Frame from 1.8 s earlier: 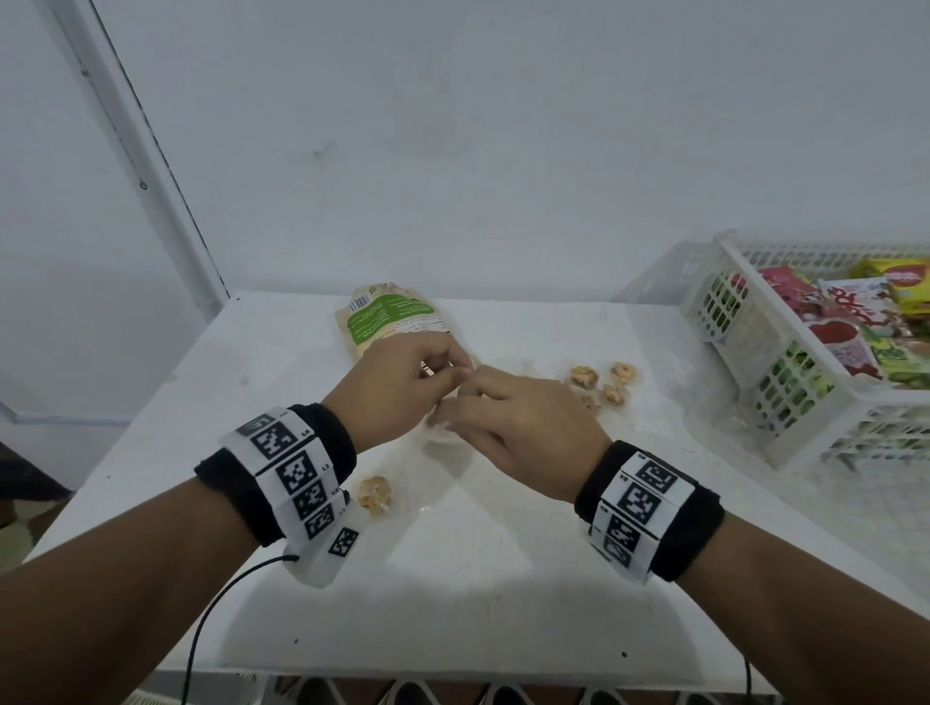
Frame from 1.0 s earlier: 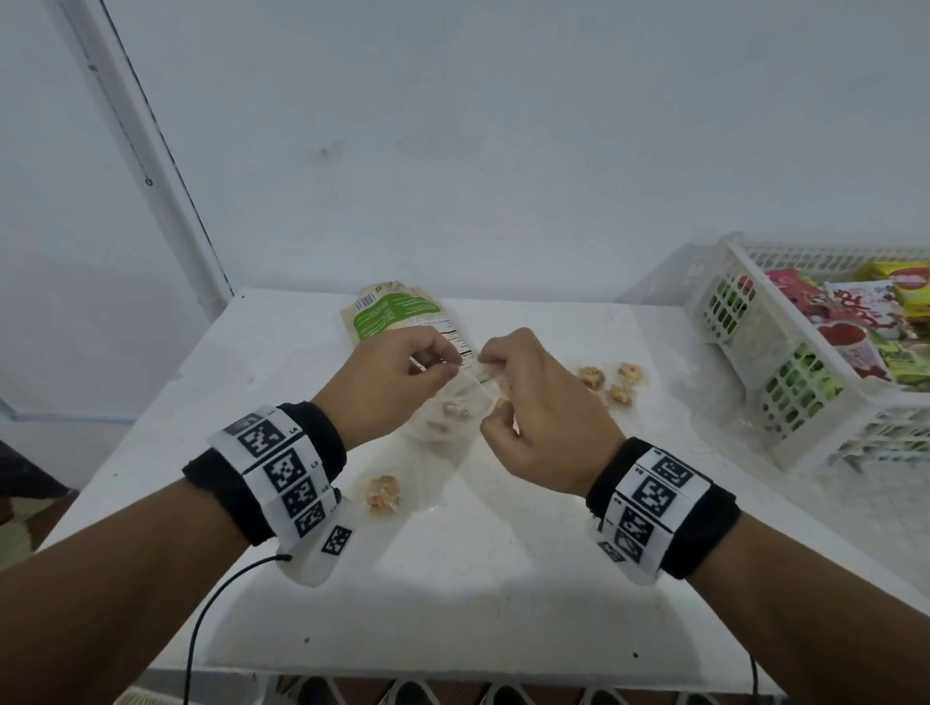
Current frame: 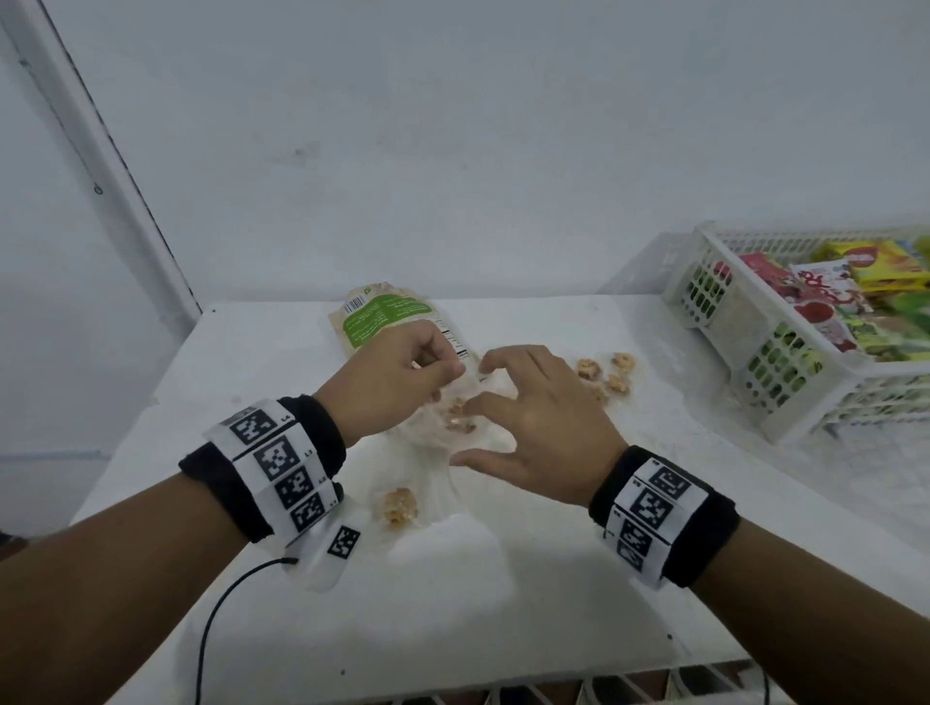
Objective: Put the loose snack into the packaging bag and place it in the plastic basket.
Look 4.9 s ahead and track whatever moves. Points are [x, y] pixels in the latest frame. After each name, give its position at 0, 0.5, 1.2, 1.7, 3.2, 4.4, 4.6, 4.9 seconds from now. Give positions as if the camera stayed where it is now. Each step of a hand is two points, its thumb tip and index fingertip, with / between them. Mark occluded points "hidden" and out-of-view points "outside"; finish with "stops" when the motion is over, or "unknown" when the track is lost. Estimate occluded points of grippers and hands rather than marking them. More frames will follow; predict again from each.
small clear zip bag with snack: [452, 413] [462, 397] [493, 398] [488, 392] [493, 403] [504, 328] stops
left hand: [461, 364]/[452, 369] [450, 358]/[450, 359] [474, 361]/[470, 367] [463, 364]/[463, 366] [497, 359]/[496, 363] [517, 331]/[492, 309] [483, 374]/[472, 376] [375, 491]/[365, 467]
right hand: [458, 444]/[476, 413] [482, 395]/[485, 390] [523, 368]/[537, 373] [550, 362]/[544, 365] [511, 361]/[507, 363] [541, 402]/[538, 378] [496, 418]/[491, 400] [422, 499]/[401, 457]

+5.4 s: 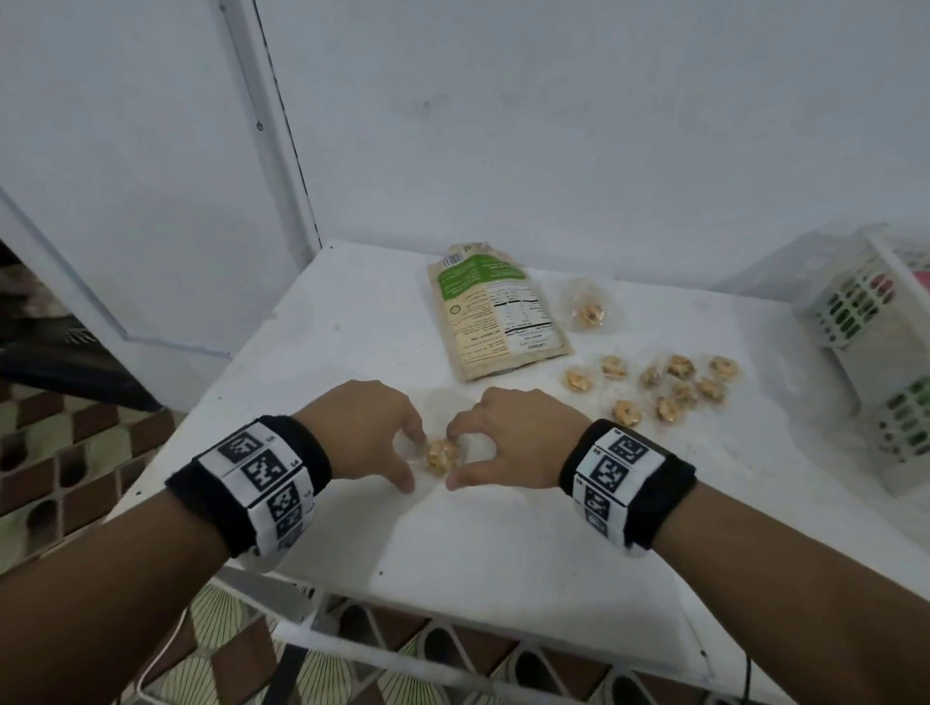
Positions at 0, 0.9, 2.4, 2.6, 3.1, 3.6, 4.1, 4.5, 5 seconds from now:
clear plastic zip bag: [439, 424] [439, 424] [376, 319] [443, 374] [655, 371] [738, 394] [691, 373] [673, 371] [676, 329]
wrapped round golden snack: [440, 458] [474, 410] [447, 445] [451, 445] [451, 445] hidden hidden hidden hidden
left hand: [419, 488]/[422, 443] [415, 464]/[407, 445] [378, 288]/[398, 294] [449, 318]/[472, 332] [622, 326]/[617, 332] [724, 428]/[674, 395] [644, 355]/[636, 369] [650, 347]/[640, 361] [614, 306]/[610, 310]
right hand: [445, 481]/[451, 439] [468, 425]/[479, 398] [448, 427]/[467, 398] [496, 376]/[498, 327] [659, 357]/[669, 364] [708, 355]/[714, 330] [702, 377]/[682, 342] [680, 360]/[661, 346] [671, 355]/[670, 325]

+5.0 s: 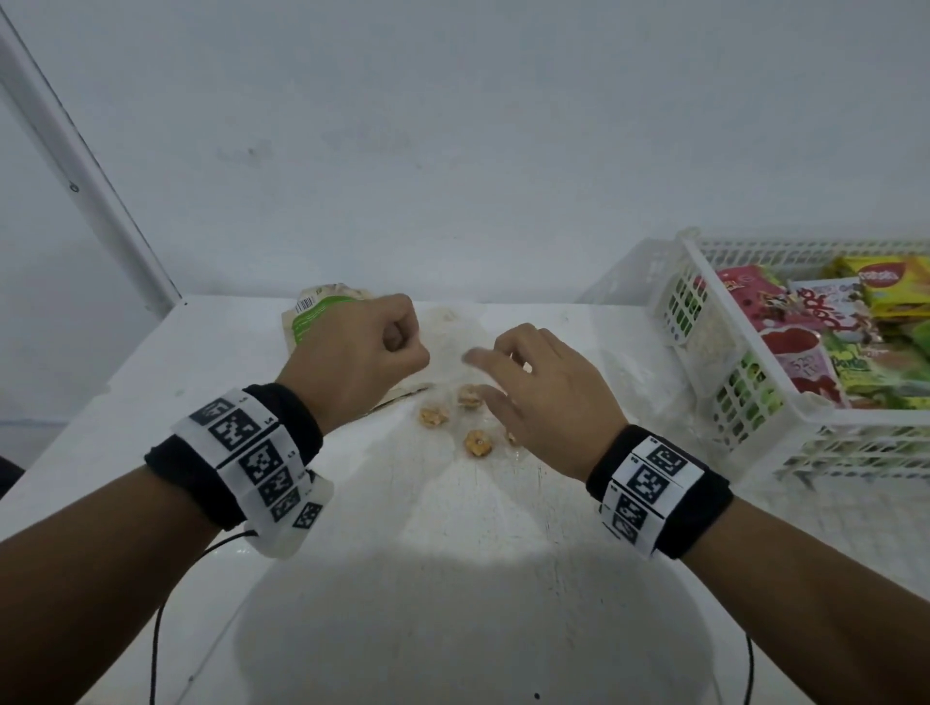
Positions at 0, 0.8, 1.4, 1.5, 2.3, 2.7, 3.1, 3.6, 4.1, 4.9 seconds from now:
clear plastic zip bag: [449, 371] [476, 373] [482, 373] [480, 372] [481, 398] [476, 408] [482, 408] [471, 402] [465, 396] [461, 387]
small bunch of wrapped golden snacks: [532, 389] [532, 389] [532, 389] [532, 389] [522, 383] [503, 394] [499, 350] [493, 373] [480, 376] [459, 381]
left hand: [417, 346]/[408, 353] [452, 362]/[443, 370] [459, 364]/[450, 373] [457, 363]/[448, 372] [467, 376]/[456, 388] [467, 389]/[456, 403] [469, 390]/[459, 397] [460, 375]/[442, 401] [461, 366]/[461, 391] [453, 351]/[456, 376]
right hand: [491, 385]/[480, 357] [518, 440]/[534, 383] [584, 412]/[561, 393] [585, 403]/[562, 388] [504, 292]/[511, 338] [485, 378]/[493, 354] [485, 365]/[498, 338] [473, 381]/[484, 371] [510, 390]/[480, 399] [481, 381]/[482, 373]

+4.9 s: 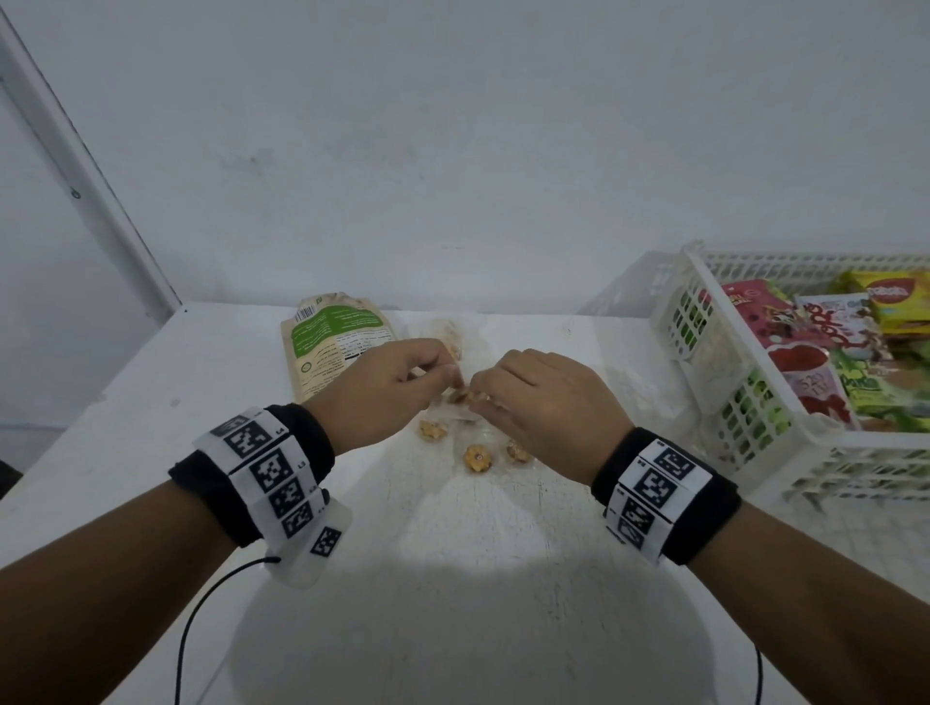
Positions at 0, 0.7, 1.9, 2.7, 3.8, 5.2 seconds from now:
clear plastic zip bag: [461, 403] [465, 389] [474, 391] [475, 397] [483, 398] [466, 413]
wrapped round golden snack pieces: [519, 454] [519, 454] [519, 454] [525, 437] [550, 386] [496, 424]
right hand: [481, 397]/[482, 389] [500, 390]/[481, 363] [540, 390]/[537, 367] [526, 454]/[527, 398] [538, 399]/[537, 374] [521, 421]/[467, 396]

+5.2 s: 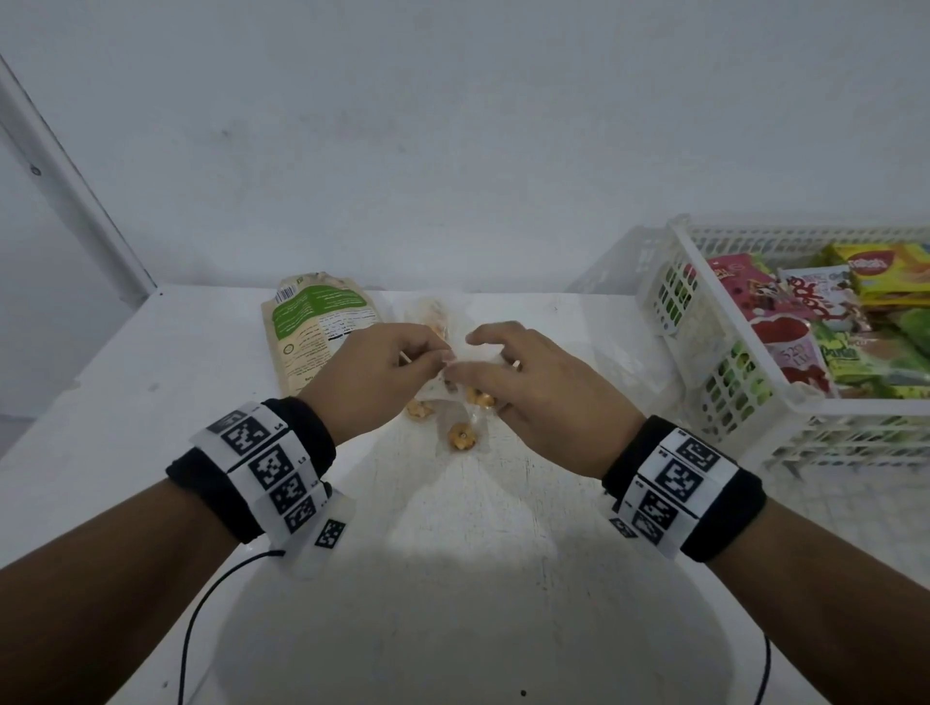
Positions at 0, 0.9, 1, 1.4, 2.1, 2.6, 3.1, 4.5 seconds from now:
clear plastic zip bag: [450, 390] [451, 384] [449, 390] [454, 373] [446, 381] [451, 388] [455, 385] [451, 370]
wrapped round golden snack pieces: [480, 397] [478, 397] [478, 407] [490, 354] [481, 397] [484, 391] [466, 377] hidden
left hand: [447, 348]/[455, 368] [451, 344]/[447, 365] [453, 347]/[451, 367] [444, 335]/[446, 350] [447, 337]/[449, 353] [450, 346]/[456, 359] [451, 346]/[456, 361] [448, 350]/[439, 333]
right hand: [507, 397]/[452, 372] [490, 415]/[457, 381] [488, 426]/[451, 389] [483, 374]/[467, 334] [501, 390]/[458, 379] [470, 401]/[464, 366] [473, 381]/[469, 364] [466, 351]/[481, 347]

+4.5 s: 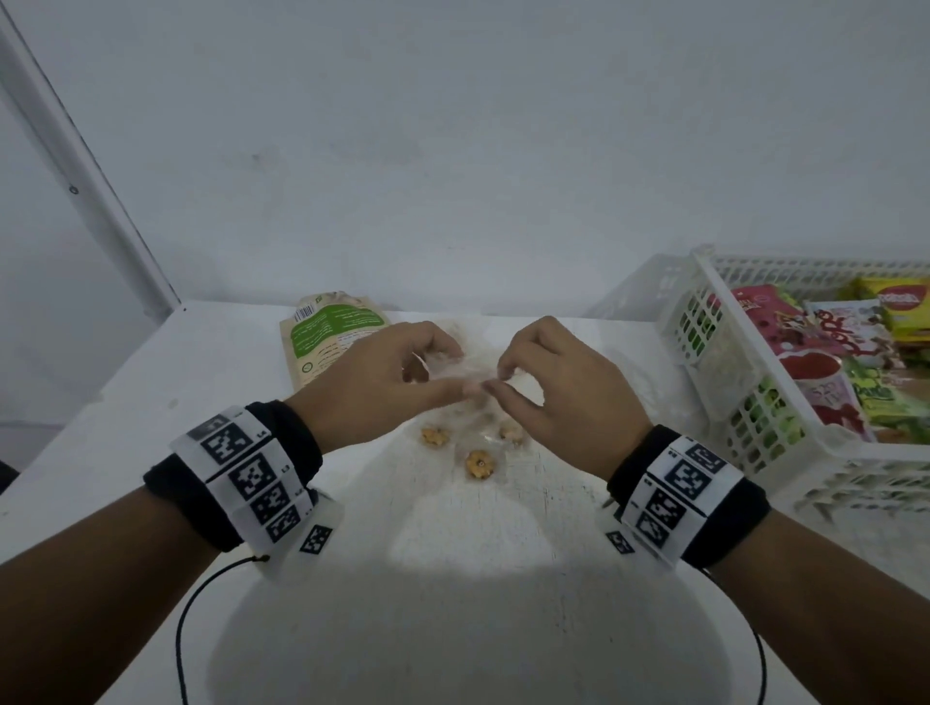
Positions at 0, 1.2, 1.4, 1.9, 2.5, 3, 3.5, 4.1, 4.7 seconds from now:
clear plastic zip bag: [474, 400] [466, 386] [468, 385] [468, 389] [473, 394] [501, 326] [514, 364] stops
wrapped round golden snack: hidden hidden hidden hidden hidden hidden [288, 531] [318, 523] [346, 515]
wrapped round golden snack pieces: hidden [466, 387] [468, 387] [471, 391] [478, 397] [506, 345] [510, 362] [515, 382] [515, 382]
left hand: [473, 381]/[463, 361] [424, 360]/[425, 359] [425, 357]/[426, 358] [451, 357]/[448, 362] [466, 363]/[460, 366] [505, 353]/[475, 327] [476, 368]/[466, 363] [307, 525]/[292, 479] [364, 545]/[339, 503]
right hand: [489, 381]/[504, 376] [516, 364]/[511, 368] [518, 363]/[513, 368] [492, 365]/[490, 369] [482, 365]/[480, 371] [518, 318]/[555, 268] [512, 384]/[513, 367] [416, 509]/[381, 454] [414, 509]/[380, 449]

